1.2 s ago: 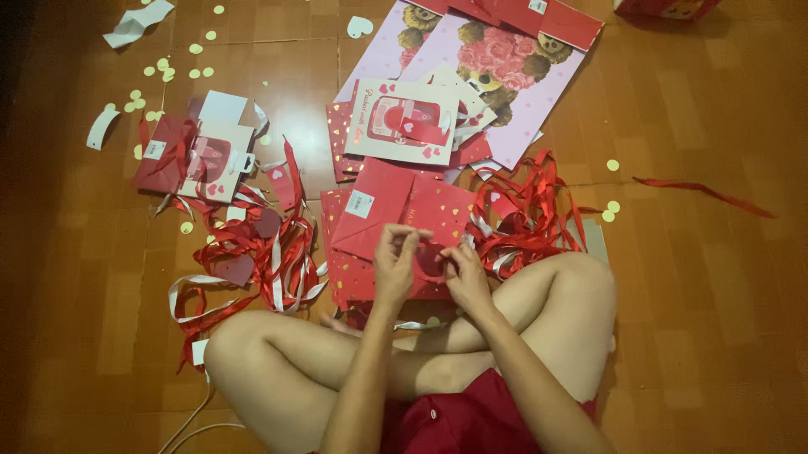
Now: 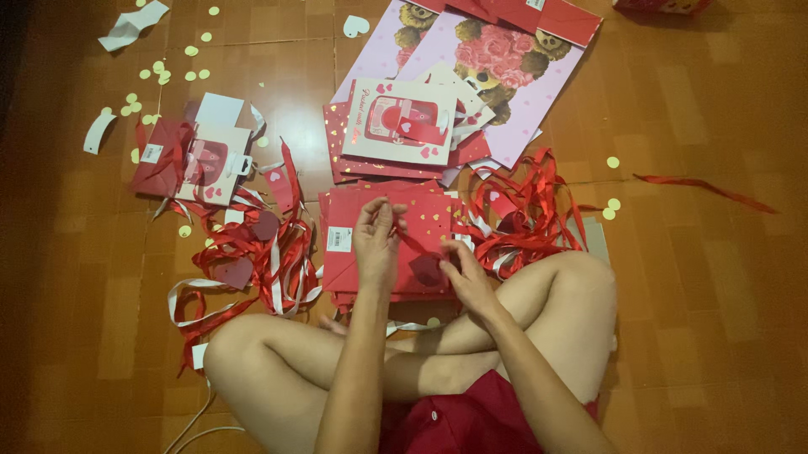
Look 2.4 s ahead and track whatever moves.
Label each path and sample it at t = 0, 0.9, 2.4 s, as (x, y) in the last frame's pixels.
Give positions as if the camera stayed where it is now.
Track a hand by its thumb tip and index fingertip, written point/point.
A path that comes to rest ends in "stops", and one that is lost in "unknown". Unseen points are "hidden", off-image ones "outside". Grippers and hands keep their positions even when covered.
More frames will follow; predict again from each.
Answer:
red gift bag with gold hearts: (388, 242) (386, 245) (382, 266)
left hand: (386, 207)/(389, 201) (392, 202)/(396, 196) (424, 245)/(423, 247)
right hand: (444, 264)/(440, 252) (431, 271)/(441, 265) (442, 247)/(438, 232)

